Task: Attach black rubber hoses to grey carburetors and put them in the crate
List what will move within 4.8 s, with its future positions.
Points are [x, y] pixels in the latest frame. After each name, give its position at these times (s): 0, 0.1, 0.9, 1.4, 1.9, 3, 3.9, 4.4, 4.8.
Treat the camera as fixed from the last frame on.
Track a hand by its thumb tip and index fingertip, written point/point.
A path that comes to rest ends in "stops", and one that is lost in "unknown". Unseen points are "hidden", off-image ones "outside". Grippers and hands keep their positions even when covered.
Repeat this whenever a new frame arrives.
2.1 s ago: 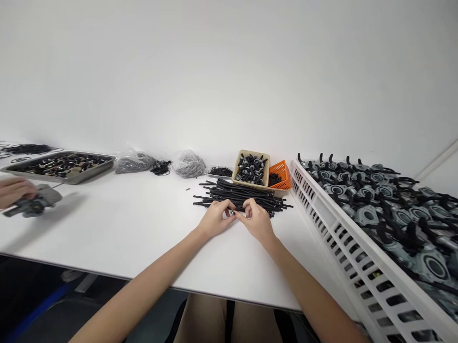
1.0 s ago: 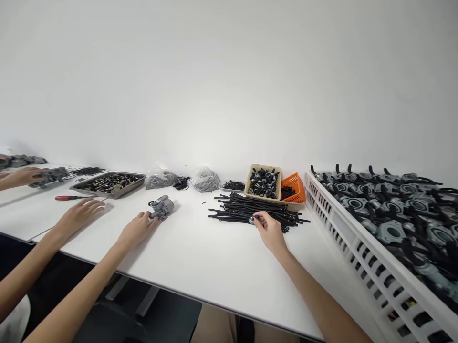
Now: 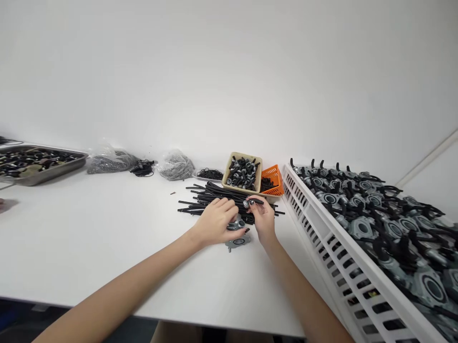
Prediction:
grey carburetor: [236, 232] [233, 226] [225, 226] [226, 225] [228, 225] stops
metal cap with black elbow: [250, 203] [250, 202] [240, 210] stops
left hand: [245, 229]/[236, 221] [243, 239]/[239, 215] [236, 228]/[237, 210] stops
right hand: [250, 200]/[249, 198] [250, 200]/[249, 198] [241, 210]/[237, 203] [240, 210]/[238, 206] [238, 210]/[235, 206] [235, 217]/[232, 206] [239, 215]/[236, 212] [230, 217]/[230, 207] [241, 218]/[240, 210]

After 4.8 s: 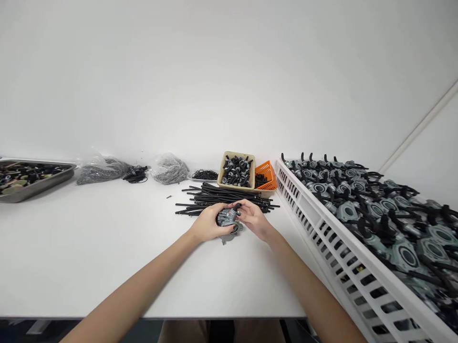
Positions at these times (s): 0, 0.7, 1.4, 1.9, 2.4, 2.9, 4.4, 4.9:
grey carburetor: [227, 221] [227, 223] [227, 224] [225, 230] [227, 229] [230, 226] [187, 191] [197, 197]
metal cap with black elbow: [235, 208] [234, 208] [235, 207] [236, 211] [236, 211] [236, 202] [175, 170] [190, 174]
black rubber hose: hidden hidden hidden hidden hidden hidden [247, 203] [239, 226]
left hand: [232, 225]/[234, 209] [231, 227]/[232, 214] [229, 227]/[234, 210] [229, 229]/[233, 215] [229, 228]/[230, 200] [226, 207]/[237, 207] [175, 181]/[188, 181] [188, 186]/[198, 187]
right hand: [238, 214]/[237, 206] [233, 217]/[232, 211] [234, 208]/[234, 205] [236, 211]/[233, 211] [231, 216]/[229, 215] [241, 201]/[235, 202] [284, 184]/[288, 188] [222, 227]/[220, 225]

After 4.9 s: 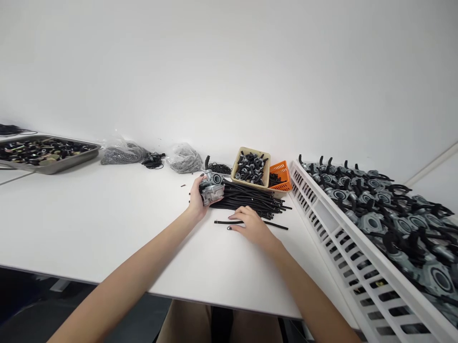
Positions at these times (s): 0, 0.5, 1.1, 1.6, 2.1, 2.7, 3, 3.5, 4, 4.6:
grey carburetor: [212, 189] [217, 192] [222, 195] [223, 195] [223, 195] [223, 197] [223, 198] [230, 202] [229, 205] [231, 209]
metal cap with black elbow: [208, 166] [215, 170] [220, 176] [221, 175] [219, 175] [218, 178] [218, 178] [229, 180] [234, 182] [238, 185]
black rubber hose: [250, 223] [283, 204] [265, 192] [274, 201] [269, 212] [273, 216] [270, 219] [246, 194] [243, 203] [236, 222]
left hand: [205, 177]/[214, 179] [211, 180]/[217, 181] [216, 183]/[220, 185] [217, 183]/[218, 185] [217, 184]/[218, 184] [216, 187]/[216, 187] [217, 186]/[216, 188] [222, 187]/[225, 189] [220, 185]/[232, 195] [227, 191]/[237, 204]
right hand: [233, 222]/[231, 219] [287, 189]/[286, 180] [245, 199]/[245, 201] [247, 201]/[249, 203] [240, 204]/[241, 209] [237, 208]/[240, 216] [236, 208]/[239, 216] [239, 207]/[248, 199] [237, 209]/[241, 191] [238, 218]/[242, 188]

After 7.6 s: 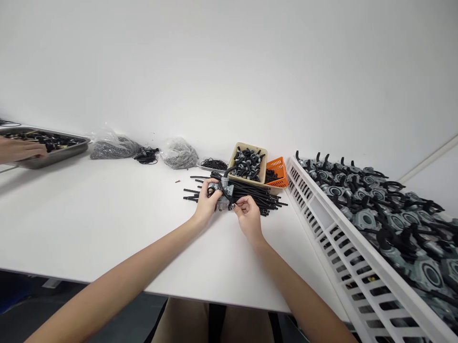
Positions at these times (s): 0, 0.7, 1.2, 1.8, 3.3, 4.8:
grey carburetor: [222, 195] [226, 200] [227, 214] [229, 223] outside outside
metal cap with black elbow: [226, 174] [232, 179] [241, 192] [246, 199] hidden hidden
black rubber hose: [227, 196] [227, 197] [225, 224] [225, 234] outside outside
left hand: [221, 191]/[217, 183] [223, 194]/[224, 186] [223, 190]/[240, 202] [228, 194]/[237, 217] [237, 204]/[238, 191] [241, 213]/[243, 203]
right hand: [233, 204]/[237, 203] [233, 202]/[238, 192] [252, 194]/[247, 186] [246, 200]/[242, 200] outside [457, 292]/[401, 249]

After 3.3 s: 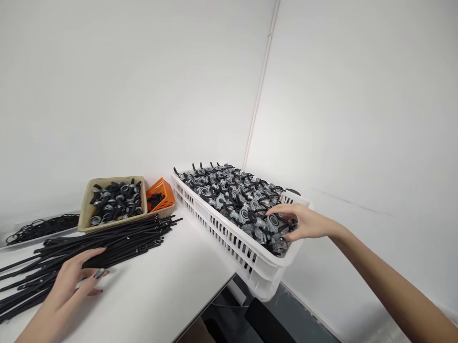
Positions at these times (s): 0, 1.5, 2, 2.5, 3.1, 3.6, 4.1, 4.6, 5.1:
grey carburetor: [281, 232] [268, 234] [268, 234] [268, 234] hidden hidden hidden hidden hidden
black rubber hose: [288, 230] [275, 235] [275, 235] hidden hidden hidden hidden hidden hidden
left hand: [100, 268]/[103, 249] [111, 275]/[117, 259] [112, 276]/[119, 261] [115, 281]/[122, 272] [84, 294]/[95, 289] [92, 299]/[84, 310] [97, 295]/[90, 308] [98, 293]/[90, 308] [98, 287]/[88, 306]
right hand: [284, 232]/[265, 215] [252, 219]/[233, 213] [255, 218]/[241, 213] [261, 288]/[242, 285] [80, 284]/[85, 293] [86, 284]/[95, 294] [88, 285]/[96, 294] [86, 286]/[95, 295] [147, 244]/[141, 247]

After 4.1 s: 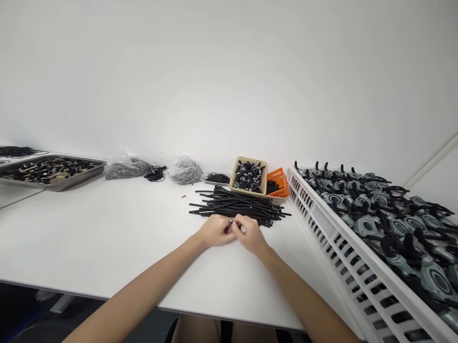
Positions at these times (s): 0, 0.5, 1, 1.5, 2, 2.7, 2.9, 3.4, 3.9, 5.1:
grey carburetor: hidden hidden hidden hidden hidden [109, 209] [109, 209] [109, 209] [109, 209] [249, 234]
metal cap with black elbow: hidden hidden hidden hidden hidden hidden [260, 186] [261, 185] [252, 218] [267, 207]
left hand: [235, 231]/[230, 235] [235, 231]/[230, 235] [236, 226]/[230, 234] [237, 228]/[230, 235] [236, 229]/[231, 236] [236, 228]/[229, 236] [236, 228]/[229, 236] [234, 228]/[229, 235] [176, 222]/[169, 231] [257, 227]/[246, 225]
right hand: [234, 222]/[236, 231] [233, 222]/[236, 231] [263, 217]/[258, 217] [262, 211]/[258, 210] [260, 221]/[257, 221] [256, 188]/[251, 183] [261, 187]/[255, 183] [259, 184]/[257, 184] [251, 211]/[251, 212] [268, 199]/[267, 203]

